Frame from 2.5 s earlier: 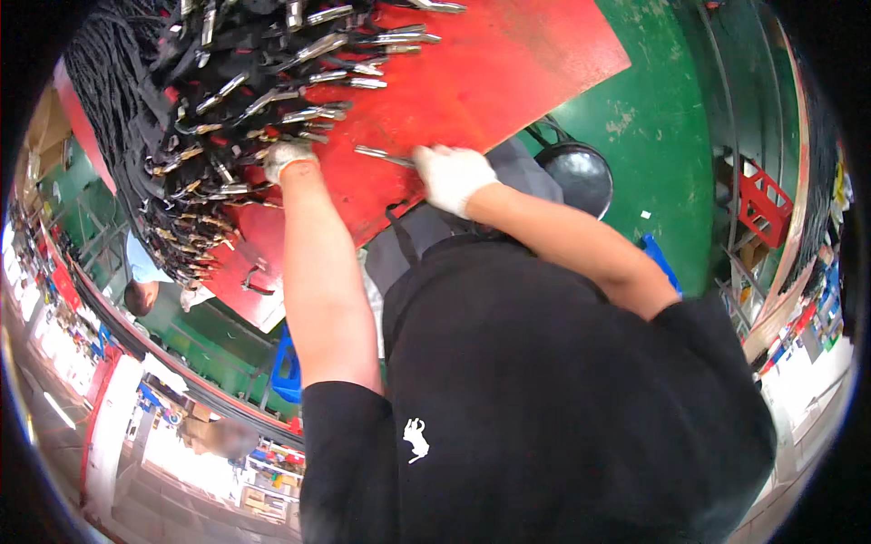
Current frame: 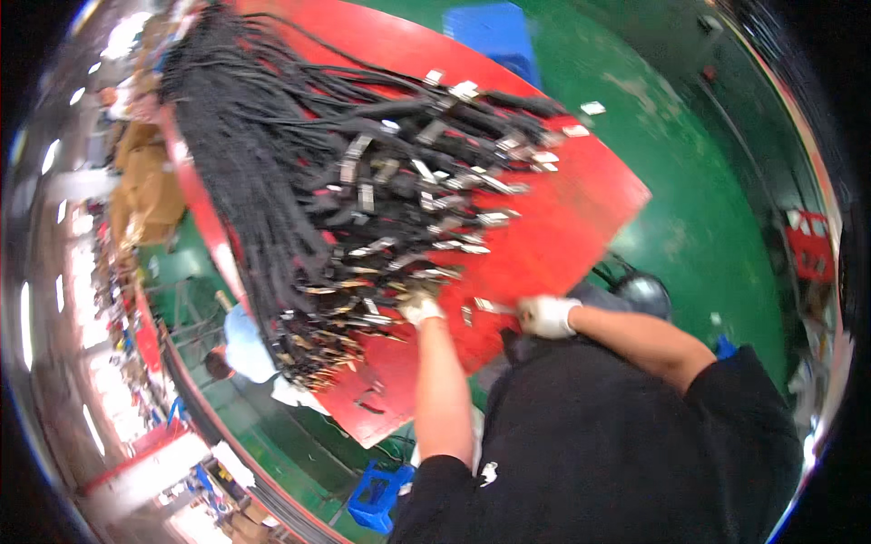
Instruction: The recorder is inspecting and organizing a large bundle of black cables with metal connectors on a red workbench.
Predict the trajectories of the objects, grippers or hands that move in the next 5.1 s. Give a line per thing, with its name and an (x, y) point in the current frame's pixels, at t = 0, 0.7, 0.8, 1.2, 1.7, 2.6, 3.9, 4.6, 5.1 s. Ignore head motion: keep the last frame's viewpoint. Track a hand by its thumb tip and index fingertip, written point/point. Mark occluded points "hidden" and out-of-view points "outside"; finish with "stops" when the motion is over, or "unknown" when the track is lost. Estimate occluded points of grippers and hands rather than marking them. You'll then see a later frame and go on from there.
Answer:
orange-handled needle-nose pliers: (514, 311) (499, 307) (498, 312) (517, 295) (539, 237) (540, 236) (540, 227) (539, 227) (506, 213)
left hand: (403, 281)/(408, 274) (451, 319)/(438, 316) (453, 318)/(442, 315) (478, 312)/(450, 309) (481, 303)/(450, 302) (480, 315)/(456, 316) (435, 207)/(424, 199) (437, 165)/(433, 162) (417, 209)/(415, 206)
right hand: (521, 314)/(524, 308) (519, 317)/(514, 305) (523, 323)/(515, 312) (528, 310)/(527, 298) (554, 246)/(551, 239) (552, 245)/(549, 236) (547, 239)/(547, 231) (549, 239)/(544, 233) (522, 227)/(512, 224)

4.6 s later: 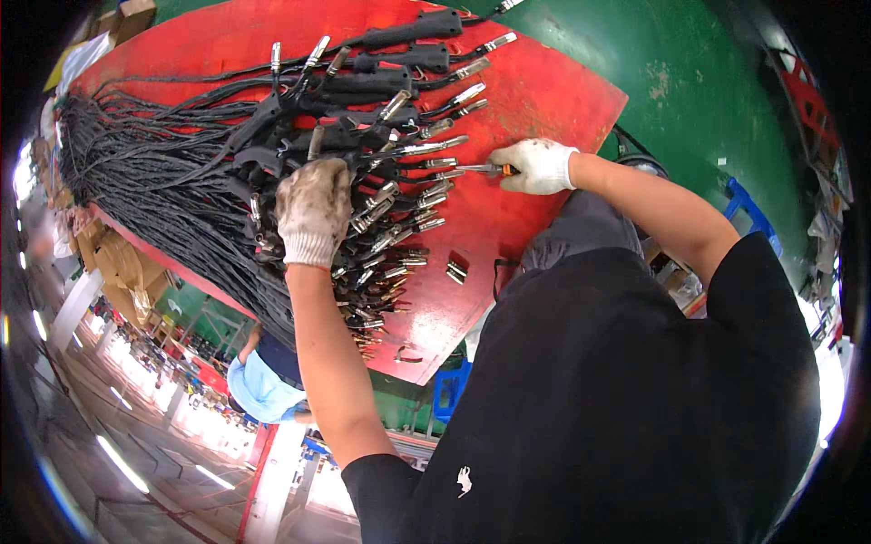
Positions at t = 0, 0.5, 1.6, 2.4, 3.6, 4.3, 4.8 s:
orange-handled needle-nose pliers: (495, 169) (449, 181) (380, 171) (400, 181) (574, 185) (775, 273) (779, 297)
long thin metal wire: hidden hidden hidden hidden (476, 177) (616, 146) (636, 212)
left hand: (345, 174)/(340, 165) (352, 213)/(350, 205) (349, 174)/(329, 167) (351, 178)/(337, 171) (349, 176)/(340, 173) (337, 153)/(333, 155) (484, 183)/(466, 179)
right hand: (511, 184)/(504, 171) (472, 195)/(460, 186) (402, 197)/(398, 196) (414, 190)/(409, 188) (593, 210)/(597, 194) (777, 291)/(781, 278) (784, 308)/(787, 296)

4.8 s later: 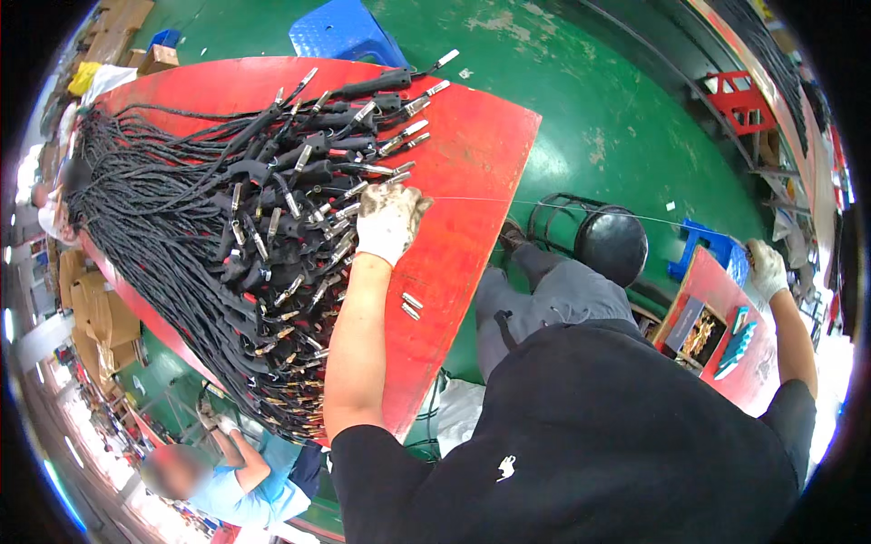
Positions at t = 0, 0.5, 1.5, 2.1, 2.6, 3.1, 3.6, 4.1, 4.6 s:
orange-handled needle-nose pliers: (749, 252) (700, 233) (630, 197) (616, 184) (628, 184) (659, 185) (643, 165) (652, 166) (665, 154)
long thin metal wire: (572, 207) (508, 220) (528, 209) (504, 239) (495, 267) (532, 202) (524, 225) (513, 209) (541, 242)
left hand: (429, 198)/(414, 200) (579, 222)/(573, 229) (474, 207)/(467, 211) (616, 228)/(616, 222) (564, 275)/(557, 270) (600, 187)/(599, 188) (589, 224)/(587, 226) (568, 190)/(563, 186) (512, 241)/(502, 243)
right hand: (758, 258)/(755, 245) (701, 242)/(701, 237) (620, 209)/(622, 207) (610, 201)/(605, 196) (627, 200)/(628, 196) (650, 195)/(651, 195) (638, 170)/(639, 175) (645, 174)/(645, 178) (658, 158)/(660, 167)

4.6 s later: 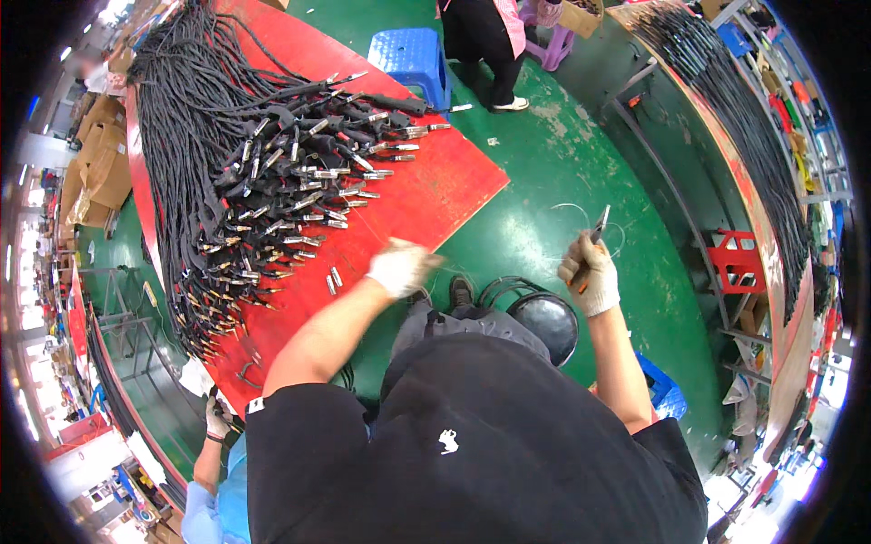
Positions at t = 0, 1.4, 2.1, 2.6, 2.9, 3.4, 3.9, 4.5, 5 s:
orange-handled needle-nose pliers: (597, 234) (590, 244) (578, 236) (601, 254) (598, 256) (565, 229) (431, 223) (342, 247) (340, 239)
long thin metal wire: (456, 271) (501, 259) (509, 272) (555, 295) (492, 228) hidden hidden hidden hidden
left hand: (437, 265)/(429, 265) (457, 253)/(452, 251) (505, 293)/(500, 289) (549, 318)/(547, 318) (518, 272)/(511, 264) (393, 324)/(390, 323) (366, 324)/(366, 322) (302, 288)/(310, 285) (295, 268)/(309, 265)
right hand: (588, 234)/(589, 244) (575, 245)/(577, 251) (568, 243)/(571, 242) (586, 258)/(589, 259) (582, 265)/(592, 265) (551, 239)/(558, 238) (429, 246)/(427, 233) (349, 259)/(354, 249) (347, 245)/(350, 234)

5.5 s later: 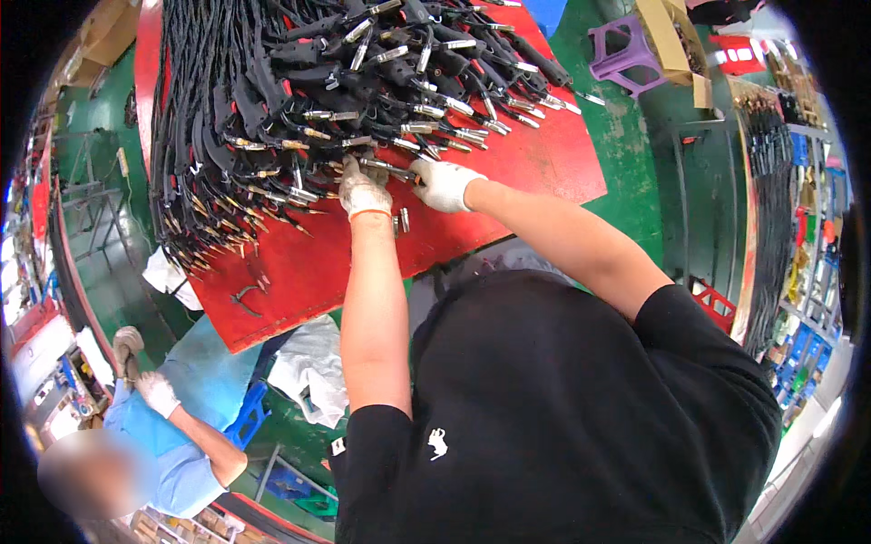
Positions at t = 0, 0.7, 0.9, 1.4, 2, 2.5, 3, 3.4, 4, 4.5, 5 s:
orange-handled needle-nose pliers: (410, 175) (473, 211) (454, 226) (428, 191) (422, 190) (482, 217) (444, 190) (430, 184) (426, 181) (434, 179) (482, 214)
silver torch nozzle: (374, 163) (441, 202) (422, 216) (417, 227) (417, 227) (417, 227) hidden hidden hidden hidden hidden
silver torch nozzle: hidden (391, 170) (391, 170) (391, 170) (395, 170) (457, 198) (434, 232) stops
silver torch nozzle: hidden hidden hidden hidden hidden hidden (384, 168) (384, 168) (400, 172) (412, 170) (447, 200)
left hand: (345, 155)/(358, 153) (337, 169)/(355, 180) (360, 204)/(374, 216) (364, 166)/(377, 173) (365, 142)/(375, 157) (356, 152)/(369, 161) (365, 164)/(376, 175) (364, 160)/(374, 171) (380, 155)/(380, 162) (365, 161)/(363, 166) (373, 165)/(374, 175)
right hand: (418, 189)/(417, 177) (488, 226)/(485, 223) (469, 241)/(464, 236) (437, 210)/(435, 200) (427, 207)/(428, 196) (493, 228)/(489, 223) (456, 206)/(448, 201) (439, 205)/(437, 198) (437, 198)/(437, 197) (440, 201)/(453, 206) (493, 230)/(492, 225)

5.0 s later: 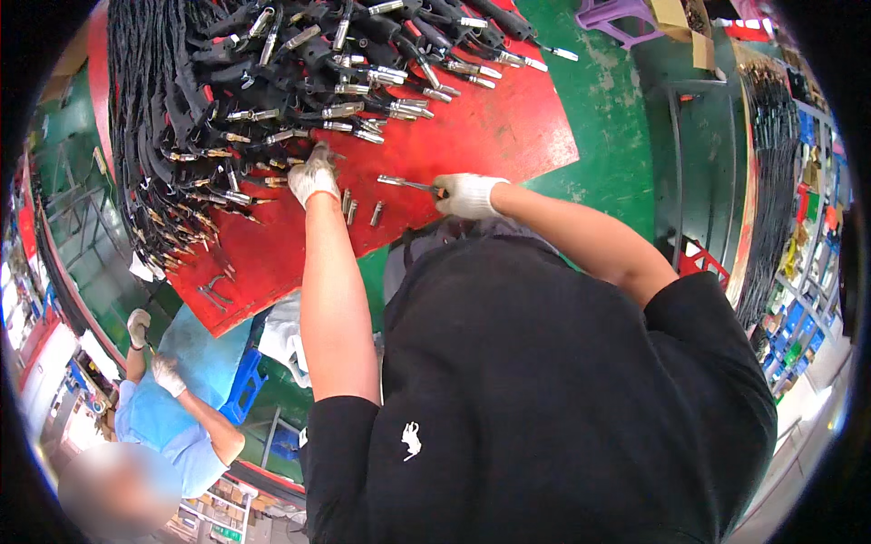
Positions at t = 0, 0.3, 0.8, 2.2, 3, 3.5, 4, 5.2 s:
orange-handled needle-nose pliers: (433, 189) (417, 208) (359, 165) (353, 184) (417, 187) (468, 123) (468, 125) (477, 122)
silver torch nozzle: (391, 180) (384, 196) (385, 206) stops
silver torch nozzle: hidden hidden (319, 160) (329, 172) (390, 182) stops
left hand: (320, 145)/(323, 154) (318, 188)/(320, 187) (303, 193)/(307, 192) (291, 158)/(294, 162) (343, 191)/(323, 194) (346, 187)/(324, 186) (368, 159)/(348, 161) (331, 35)/(335, 28)
right hand: (444, 207)/(446, 200) (434, 221)/(433, 215) (375, 179)/(378, 171) (361, 209)/(364, 210) (434, 201)/(422, 194) (473, 141)/(472, 136) (473, 143)/(470, 136) (476, 138)/(473, 128)

